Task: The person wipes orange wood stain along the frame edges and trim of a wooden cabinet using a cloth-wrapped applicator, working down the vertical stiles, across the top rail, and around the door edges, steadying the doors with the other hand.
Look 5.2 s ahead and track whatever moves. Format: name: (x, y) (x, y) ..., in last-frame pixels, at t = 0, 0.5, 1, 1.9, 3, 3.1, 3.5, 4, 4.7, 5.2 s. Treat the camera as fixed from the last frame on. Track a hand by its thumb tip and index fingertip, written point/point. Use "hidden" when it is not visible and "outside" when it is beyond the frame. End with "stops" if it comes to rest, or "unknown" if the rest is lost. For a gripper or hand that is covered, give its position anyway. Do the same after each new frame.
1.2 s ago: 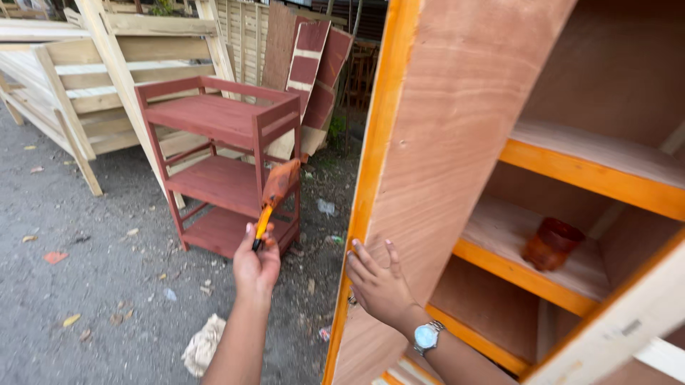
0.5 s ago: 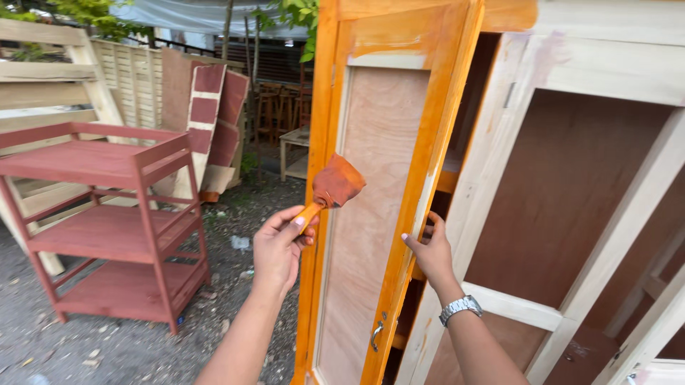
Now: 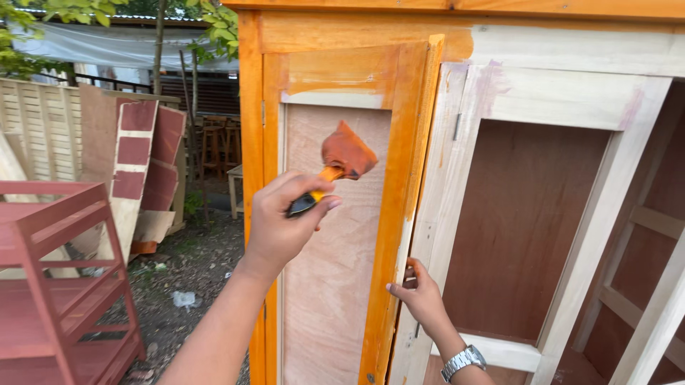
cloth-wrapped brush with yellow handle: (337, 166) (440, 71) (446, 79) (419, 165) (417, 259) (429, 185) (390, 235) (371, 358) outside outside
orange-framed wooden cabinet door: (345, 257) (341, 240) (334, 243) (333, 251) (330, 248) (331, 280) (319, 239) (328, 245) (325, 270) (326, 270)
left hand: (337, 206)/(327, 191) (438, 123)/(431, 93) (440, 116)/(447, 93) (404, 203)/(417, 191) (406, 301)/(417, 281) (416, 231)/(427, 213) (398, 282)/(399, 267) outside outside outside
right hand: (389, 285)/(401, 263) (386, 278)/(392, 263) (379, 274)/(384, 261) (374, 279)/(379, 257) (414, 260)/(379, 266) (412, 258)/(376, 265) (401, 263)/(367, 271) (409, 262)/(374, 269) (400, 279)/(367, 284) (397, 311)/(368, 320)

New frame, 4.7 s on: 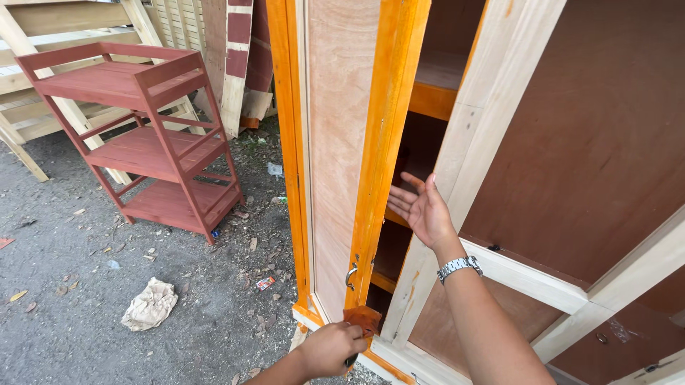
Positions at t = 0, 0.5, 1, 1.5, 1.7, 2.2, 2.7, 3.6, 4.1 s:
cloth-wrapped brush with yellow handle: (360, 326) (373, 271) (365, 309) (360, 348) (368, 313) (356, 182) (374, 252) (387, 151) (403, 31)
orange-framed wooden cabinet door: (351, 150) (360, 152) (359, 160) (359, 182) (358, 177) (368, 128) (367, 147) (354, 117) (373, 121)
left hand: (346, 360)/(357, 351) (356, 289)/(366, 283) (356, 330)/(365, 319) (352, 369)/(363, 366) (350, 336)/(360, 325) (341, 190)/(340, 188) (359, 270)/(359, 270) (373, 134)/(367, 141) (376, 22)/(372, 30)
right hand: (434, 174)/(400, 174) (425, 209)/(397, 213) (430, 214)/(398, 218) (426, 249)/(395, 246) (426, 240)/(399, 242) (453, 203)/(417, 205) (451, 205)/(413, 209) (424, 196)/(395, 202) (458, 122)/(426, 129)

